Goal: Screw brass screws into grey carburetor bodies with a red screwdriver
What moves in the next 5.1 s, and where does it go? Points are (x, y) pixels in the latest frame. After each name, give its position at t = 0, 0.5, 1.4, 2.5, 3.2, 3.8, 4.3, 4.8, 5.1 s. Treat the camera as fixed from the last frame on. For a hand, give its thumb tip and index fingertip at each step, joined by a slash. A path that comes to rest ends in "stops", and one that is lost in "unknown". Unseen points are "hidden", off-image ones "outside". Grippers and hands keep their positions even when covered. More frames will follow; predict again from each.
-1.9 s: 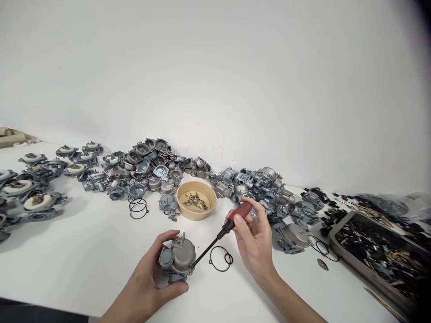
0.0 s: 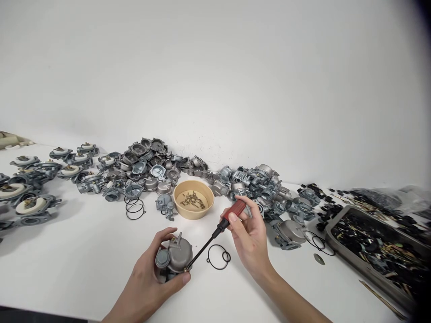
red-handled screwdriver: (224, 223) (224, 224) (223, 224) (223, 224) (220, 226) (239, 213) (229, 199) (203, 225) (200, 224)
left hand: (183, 270)/(174, 232) (183, 270)/(174, 232) (183, 272)/(175, 233) (183, 272)/(174, 232) (188, 265)/(177, 234) (187, 265)/(179, 236) (187, 266)/(177, 238) stops
right hand: (231, 212)/(236, 199) (230, 212)/(234, 200) (230, 212)/(233, 200) (229, 211)/(233, 200) (223, 215)/(230, 200) (248, 203)/(256, 187) (232, 190)/(244, 162) (202, 222)/(201, 191) (198, 224)/(196, 195)

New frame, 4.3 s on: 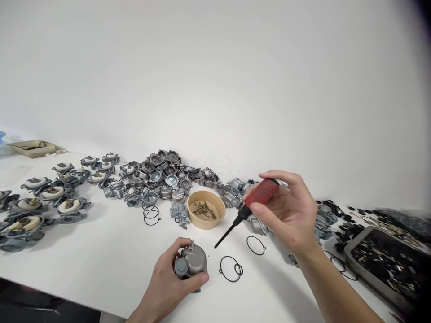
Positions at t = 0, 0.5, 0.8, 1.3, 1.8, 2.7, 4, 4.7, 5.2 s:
red-handled screwdriver: (246, 210) (226, 230) (222, 230) (220, 233) (221, 248) (222, 236) (225, 257) (224, 255) (226, 259)
left hand: (203, 273)/(192, 246) (206, 275)/(191, 246) (204, 276)/(192, 248) (206, 281)/(192, 250) (207, 283)/(193, 251) (209, 285)/(194, 252) stops
right hand: (249, 202)/(260, 179) (223, 228)/(225, 202) (219, 230)/(220, 204) (221, 236)/(214, 208) (233, 247)/(215, 249) (222, 248)/(217, 221) (231, 262)/(211, 251) (230, 254)/(210, 247) (226, 260)/(219, 270)

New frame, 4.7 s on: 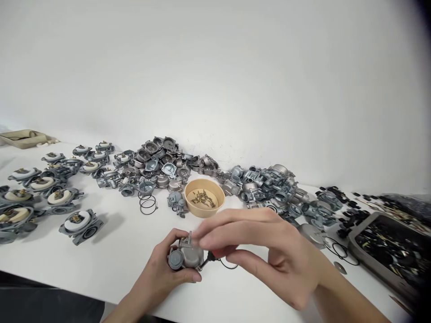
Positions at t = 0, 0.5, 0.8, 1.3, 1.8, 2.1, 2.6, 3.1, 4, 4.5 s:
red-handled screwdriver: (218, 252) (221, 256) (221, 258) (220, 228) (219, 222) (221, 218) (236, 201) (206, 239) (198, 242) (198, 251)
grey carburetor body with domed cover: (187, 256) (187, 255) (187, 257) (193, 257) (194, 257) (197, 260) (198, 262) (197, 261) (198, 262) (194, 259)
left hand: (203, 273)/(191, 242) (203, 274)/(190, 244) (205, 272)/(188, 245) (189, 267)/(187, 238) (182, 252)/(185, 236) (184, 262)/(188, 236) (191, 267)/(194, 241) (197, 275)/(192, 240) (200, 280)/(195, 241) (201, 278)/(195, 241)
right hand: (226, 249)/(200, 244) (221, 256)/(211, 270) (218, 258)/(208, 264) (227, 224)/(208, 213) (229, 219)/(205, 204) (230, 215)/(210, 200) (247, 200)/(247, 176) (214, 241)/(202, 214) (212, 240)/(189, 200) (199, 262)/(183, 232)

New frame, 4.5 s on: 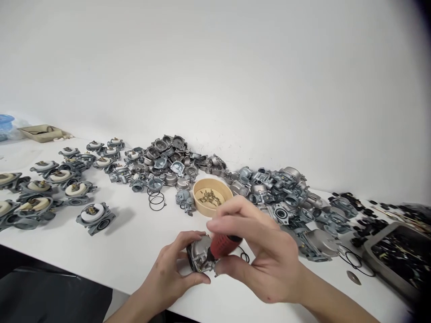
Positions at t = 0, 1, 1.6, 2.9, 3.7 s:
red-handled screwdriver: (218, 249) (219, 250) (219, 242) (229, 267) (228, 253)
right hand: (217, 259)/(206, 229) (220, 257)/(203, 231) (218, 252)/(206, 226) (215, 270)/(211, 267) (239, 263)/(245, 240)

